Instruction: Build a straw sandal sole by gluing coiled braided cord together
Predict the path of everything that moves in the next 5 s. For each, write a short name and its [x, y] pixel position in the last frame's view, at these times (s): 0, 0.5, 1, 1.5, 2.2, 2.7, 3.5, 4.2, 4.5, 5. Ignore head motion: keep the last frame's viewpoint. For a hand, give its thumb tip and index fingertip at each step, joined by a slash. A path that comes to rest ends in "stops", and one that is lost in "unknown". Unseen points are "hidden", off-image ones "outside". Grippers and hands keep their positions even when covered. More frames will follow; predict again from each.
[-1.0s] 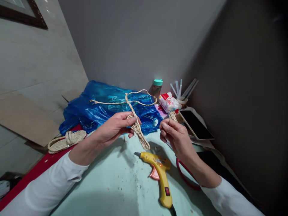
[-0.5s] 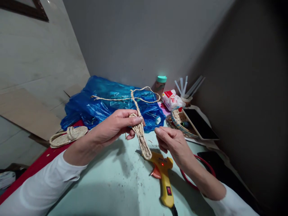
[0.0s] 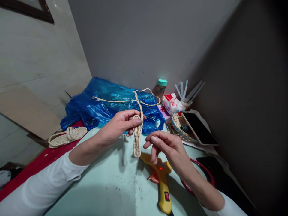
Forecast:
coiled straw sole with trailing braided cord: [137, 136] [141, 143] [146, 146] [155, 135] [157, 134] [164, 128] [160, 134] stops
left hand: [147, 120]/[147, 121] [151, 125]/[156, 124] [152, 126]/[156, 124] [157, 139]/[156, 145] [158, 137]/[160, 141] [142, 118]/[142, 112] [149, 130]/[149, 136] [144, 120]/[142, 124] [147, 123]/[146, 125] [148, 124]/[148, 127]
right hand: [151, 136]/[148, 143] [156, 130]/[156, 140] [153, 135]/[151, 137] [162, 127]/[164, 132] [161, 127]/[159, 133] [172, 119]/[171, 126] [167, 124]/[167, 131] stops

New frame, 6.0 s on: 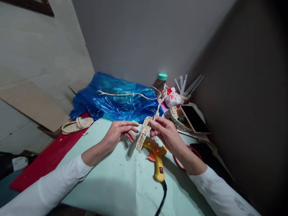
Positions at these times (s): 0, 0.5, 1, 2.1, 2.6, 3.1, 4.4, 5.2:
coiled straw sole with trailing braided cord: [144, 133] [140, 138] [136, 143] hidden [138, 138] stops
left hand: [135, 127]/[138, 126] [134, 127]/[137, 129] [134, 127]/[135, 127] [137, 133]/[145, 127] [140, 135]/[145, 127] [140, 134]/[143, 125] [151, 118]/[150, 104] [154, 124]/[158, 112]
right hand: [150, 121]/[149, 125] [146, 124]/[145, 130] [140, 130]/[141, 135] [135, 132]/[135, 133] [141, 131]/[143, 139] [141, 133]/[142, 139] [150, 117]/[146, 121] [151, 125]/[151, 127]

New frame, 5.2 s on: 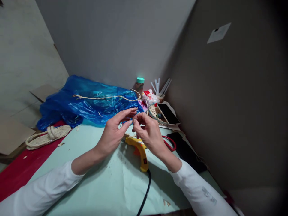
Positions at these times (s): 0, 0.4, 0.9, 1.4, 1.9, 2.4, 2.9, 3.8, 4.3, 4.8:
coiled straw sole with trailing braided cord: [125, 137] [125, 137] [116, 136] [115, 130] [121, 126] [131, 133] [132, 138] [136, 132] [138, 130] [136, 132]
left hand: [134, 120]/[137, 110] [124, 123]/[126, 120] [119, 143]/[123, 132] [119, 133]/[117, 135] [128, 127]/[128, 124] [137, 136]/[138, 133] [138, 139]/[139, 138] [136, 136]/[139, 143] [135, 136]/[135, 142] [131, 136]/[131, 144]
right hand: [132, 121]/[133, 124] [169, 129]/[172, 139] unknown

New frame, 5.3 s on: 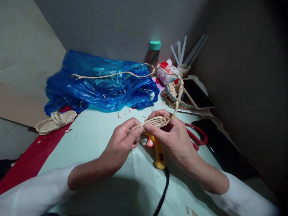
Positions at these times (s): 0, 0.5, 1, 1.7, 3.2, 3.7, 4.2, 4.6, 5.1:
coiled straw sole with trailing braided cord: [149, 124] [151, 127] [151, 126] [151, 128] [138, 115] [133, 117] [130, 116] [131, 117] [139, 124]
left hand: [146, 126]/[140, 137] [146, 125]/[141, 137] [150, 124]/[148, 130] [149, 130]/[147, 138] [144, 114]/[142, 111] [143, 112]/[139, 116] [140, 109]/[136, 113] [140, 112]/[137, 114] [149, 128]/[144, 130]
right hand: [143, 126]/[150, 120] [145, 127]/[150, 123] [150, 121]/[155, 122] [148, 122]/[154, 127] [137, 134]/[134, 132] [134, 135]/[144, 146] [136, 140]/[147, 154] [144, 124]/[138, 126] [140, 136]/[144, 155]

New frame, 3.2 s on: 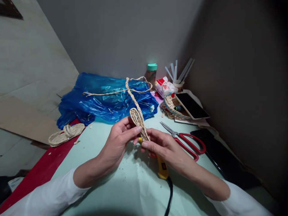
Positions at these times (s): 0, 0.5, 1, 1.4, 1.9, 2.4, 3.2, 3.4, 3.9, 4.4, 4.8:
coiled straw sole with trailing braided cord: [140, 127] [137, 128] [135, 128] [135, 128] [142, 134] [145, 129] [150, 126] [147, 128] [143, 131] [143, 137] [141, 136]
left hand: [145, 126]/[144, 124] [145, 124]/[141, 128] [142, 122]/[139, 125] [143, 124]/[140, 126] [151, 137]/[146, 140] [137, 119]/[143, 129] [130, 116]/[132, 116] [135, 117]/[135, 122] [141, 124]/[142, 125] [148, 135]/[150, 129] [146, 131]/[145, 131]
right hand: [141, 143]/[137, 141] [138, 144]/[147, 155] [139, 148]/[150, 162] [146, 134]/[141, 136] [143, 145]/[147, 162] [145, 138]/[142, 152] [150, 134]/[144, 143] [148, 136]/[144, 145] [142, 142]/[143, 154] [145, 138]/[140, 125] [142, 138]/[140, 137]

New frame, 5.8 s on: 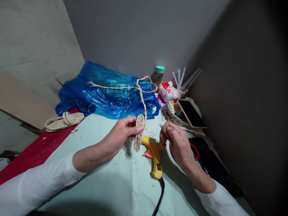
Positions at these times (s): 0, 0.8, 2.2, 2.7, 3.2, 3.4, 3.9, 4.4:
coiled straw sole with trailing braided cord: [139, 133] [119, 129] [107, 117] [111, 122] [113, 125] [111, 123] [106, 123] [123, 139]
yellow hot glue gun: [154, 151] [154, 151] [154, 151] [154, 151] [154, 151] [154, 151] [131, 140] [172, 119]
left hand: [147, 128]/[145, 127] [125, 123]/[124, 120] [112, 112]/[111, 107] [116, 116]/[115, 112] [118, 119]/[118, 113] [116, 117]/[115, 112] [112, 112]/[112, 112] [128, 128]/[130, 127]
right hand: [163, 126]/[164, 136] [160, 127]/[164, 127] [140, 135]/[137, 126] [157, 199]/[149, 172] unknown

